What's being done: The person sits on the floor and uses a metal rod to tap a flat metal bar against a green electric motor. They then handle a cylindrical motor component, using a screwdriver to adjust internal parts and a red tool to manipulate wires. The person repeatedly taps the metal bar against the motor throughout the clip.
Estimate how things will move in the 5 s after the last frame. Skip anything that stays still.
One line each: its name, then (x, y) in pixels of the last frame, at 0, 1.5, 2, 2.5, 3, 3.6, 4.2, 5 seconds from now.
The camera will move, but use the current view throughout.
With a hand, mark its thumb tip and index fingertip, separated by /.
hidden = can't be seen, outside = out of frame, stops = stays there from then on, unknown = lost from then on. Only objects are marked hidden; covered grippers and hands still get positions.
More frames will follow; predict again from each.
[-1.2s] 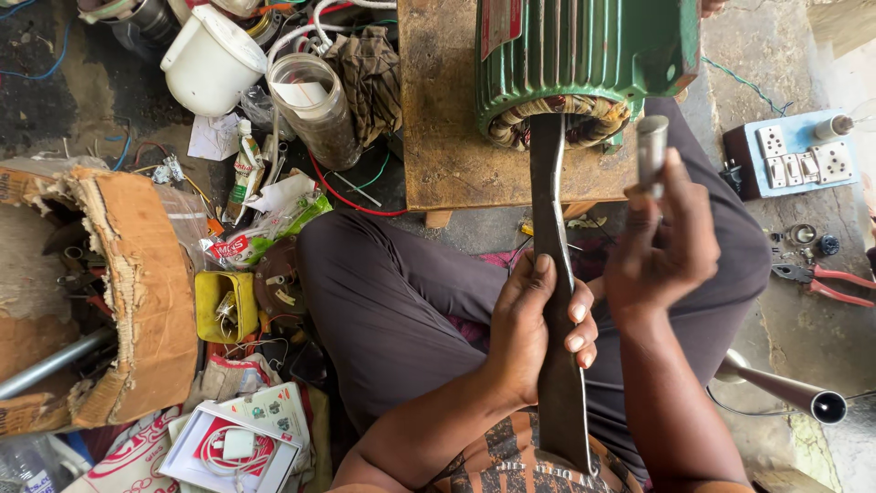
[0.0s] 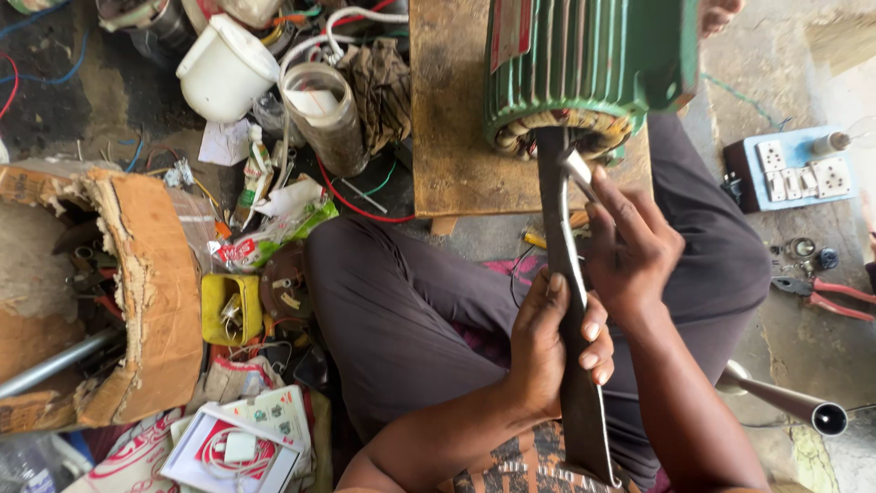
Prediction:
flat dark metal bar: (571, 299) (572, 309) (566, 309) (553, 301) (560, 299) (538, 302) (537, 302) (544, 307)
short silver metal rod: (584, 179) (628, 188) (627, 189) (660, 187) (625, 184) (615, 174) (640, 189) (580, 193)
left hand: (554, 276)/(576, 284) (566, 296)/(578, 308) (554, 281)/(569, 293) (541, 273)/(556, 289) (544, 279)/(563, 283) (530, 275)/(544, 279) (526, 281)/(540, 290) (534, 283)/(549, 298)
right hand: (604, 201)/(606, 173) (631, 212)/(648, 182) (619, 209)/(634, 184) (649, 210)/(666, 188) (625, 207)/(644, 181) (619, 208)/(639, 183) (629, 210)/(659, 184) (608, 216)/(608, 182)

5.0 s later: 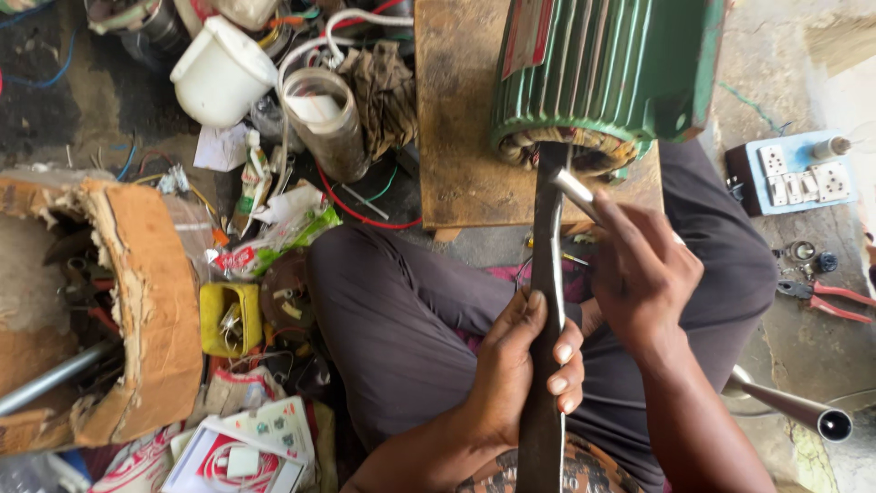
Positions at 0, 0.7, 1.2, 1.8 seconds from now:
short silver metal rod: (583, 199) (614, 191) (635, 217) (632, 199)
right hand: (611, 222)/(612, 188) (632, 223)/(642, 198) (639, 234)/(662, 211) (631, 227)/(632, 207)

